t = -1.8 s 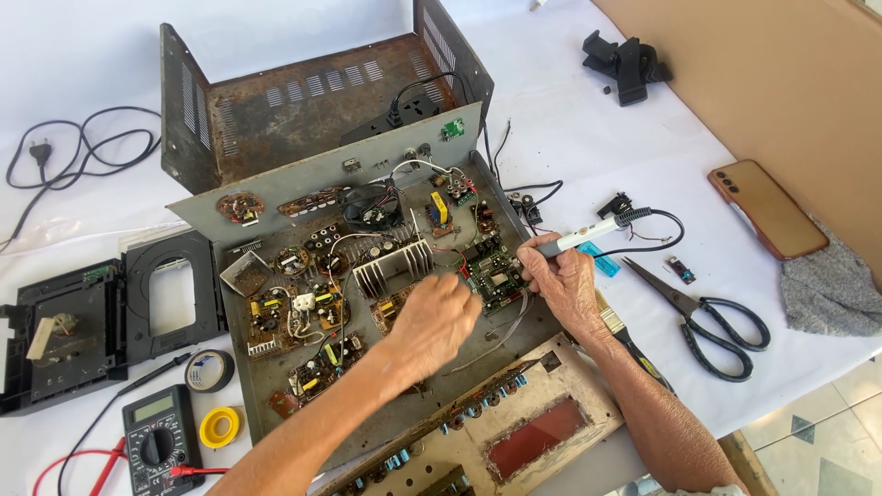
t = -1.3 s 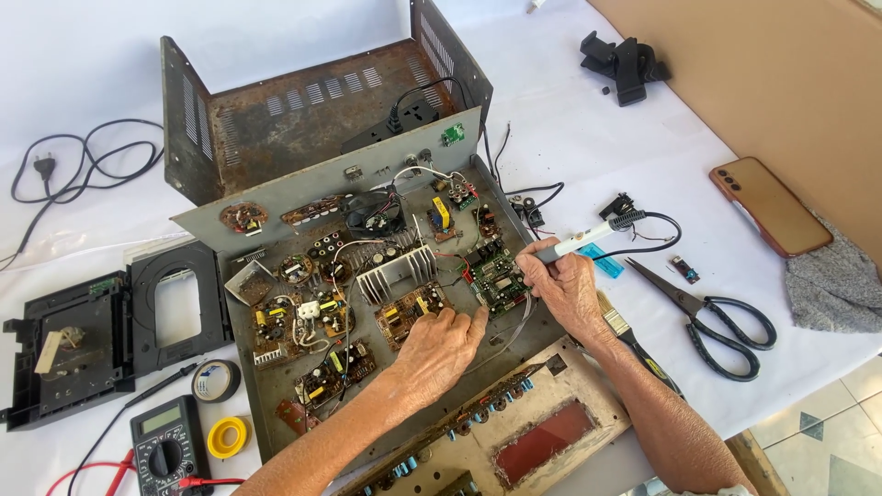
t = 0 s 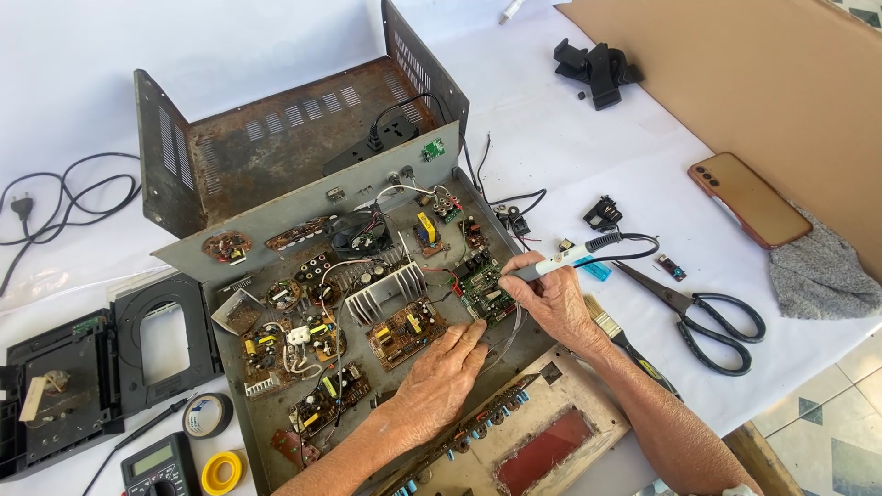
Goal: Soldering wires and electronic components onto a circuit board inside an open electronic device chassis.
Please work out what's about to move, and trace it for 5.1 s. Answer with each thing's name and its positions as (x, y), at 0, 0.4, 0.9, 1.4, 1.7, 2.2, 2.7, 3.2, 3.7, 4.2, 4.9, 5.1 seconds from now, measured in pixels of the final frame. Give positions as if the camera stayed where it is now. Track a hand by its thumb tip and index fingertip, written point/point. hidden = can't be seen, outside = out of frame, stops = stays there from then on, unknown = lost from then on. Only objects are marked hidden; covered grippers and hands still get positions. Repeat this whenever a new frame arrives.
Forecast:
white and grey soldering iron: (551, 265) (566, 249) (548, 257) stops
right hand: (504, 280)/(502, 278) (520, 262)/(512, 263) (500, 271)/(505, 292) stops

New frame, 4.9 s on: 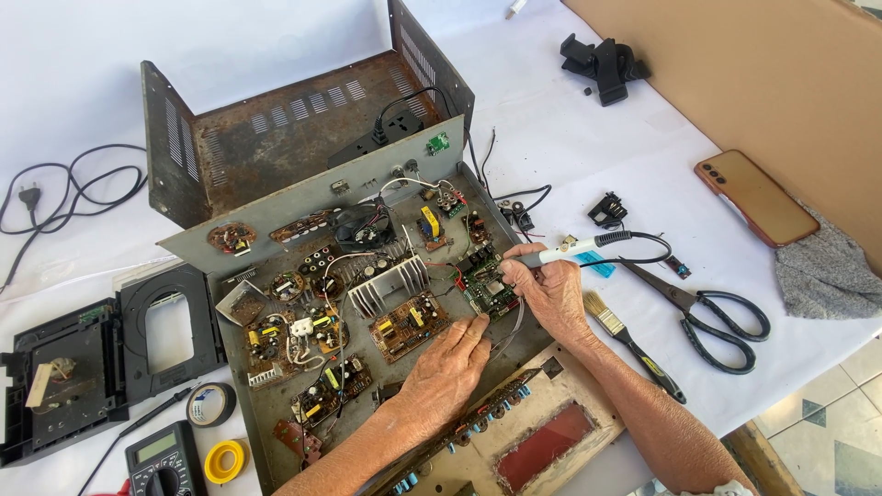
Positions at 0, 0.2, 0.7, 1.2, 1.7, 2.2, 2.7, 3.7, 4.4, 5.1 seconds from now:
left hand: (463, 360)/(480, 343) (464, 361)/(481, 343) (466, 358)/(481, 342) (463, 358)/(479, 344) (462, 360)/(480, 342) (464, 360)/(480, 343) (464, 380)/(482, 342) (470, 366)/(480, 348) (470, 366)/(481, 348) (460, 368)/(483, 341)
right hand: (505, 265)/(504, 277) (501, 265)/(504, 282) (503, 263)/(504, 265) (501, 266)/(504, 273) (502, 264)/(504, 260) (501, 267)/(503, 262) (504, 266)/(502, 262) (502, 270)/(509, 257) (500, 264)/(503, 259) (515, 267)/(517, 273)

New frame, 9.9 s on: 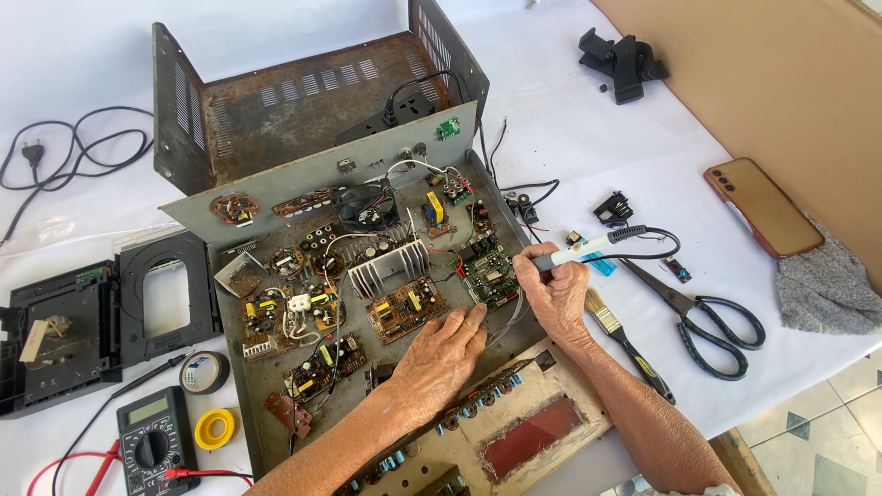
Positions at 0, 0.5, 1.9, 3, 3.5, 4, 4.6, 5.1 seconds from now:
white and grey soldering iron: (568, 255) (567, 255) (569, 245) (559, 255) (572, 245) stops
left hand: (457, 357)/(478, 330) (453, 358)/(475, 332) (253, 490)/(245, 453) (290, 473)/(295, 464) (289, 471)/(295, 459) (257, 483)/(263, 466) (241, 493)/(263, 464) outside/(266, 469)

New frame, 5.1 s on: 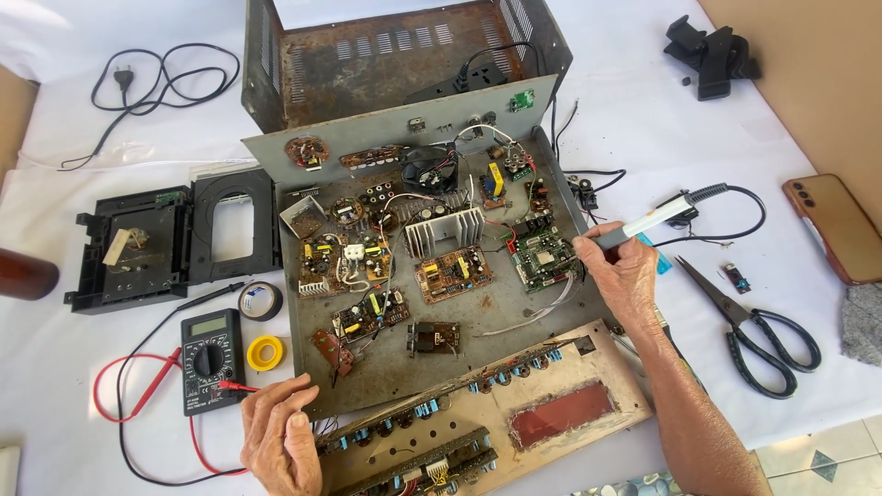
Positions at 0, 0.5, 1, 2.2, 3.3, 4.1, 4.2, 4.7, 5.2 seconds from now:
white and grey soldering iron: (639, 226) (639, 227) (641, 226) (613, 238) (621, 235) (629, 229) (628, 231) (629, 223) (638, 228)
right hand: (578, 237)/(585, 247) (579, 239)/(586, 250) (579, 239)/(584, 250) (570, 253)/(573, 244) (572, 253)/(579, 251) (582, 249)/(603, 221) (581, 249)/(603, 221) (579, 243)/(600, 234) (585, 244)/(599, 234)

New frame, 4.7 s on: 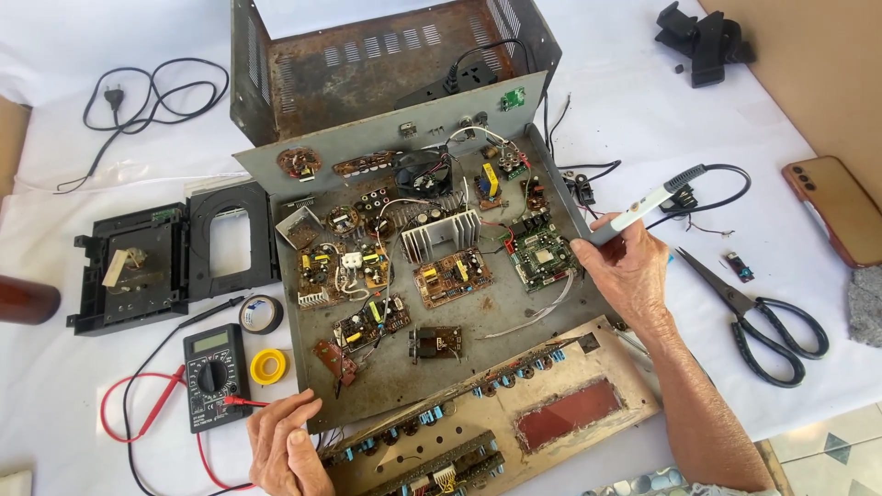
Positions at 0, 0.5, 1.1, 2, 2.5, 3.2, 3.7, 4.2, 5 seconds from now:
white and grey soldering iron: (627, 218) (636, 222) (635, 236) (628, 236) (624, 238) (620, 245) stops
right hand: (577, 240)/(598, 230) (584, 240)/(597, 230) (582, 237)/(596, 227) (588, 236)/(588, 227) (587, 236)/(586, 230) (577, 243)/(582, 231) stops

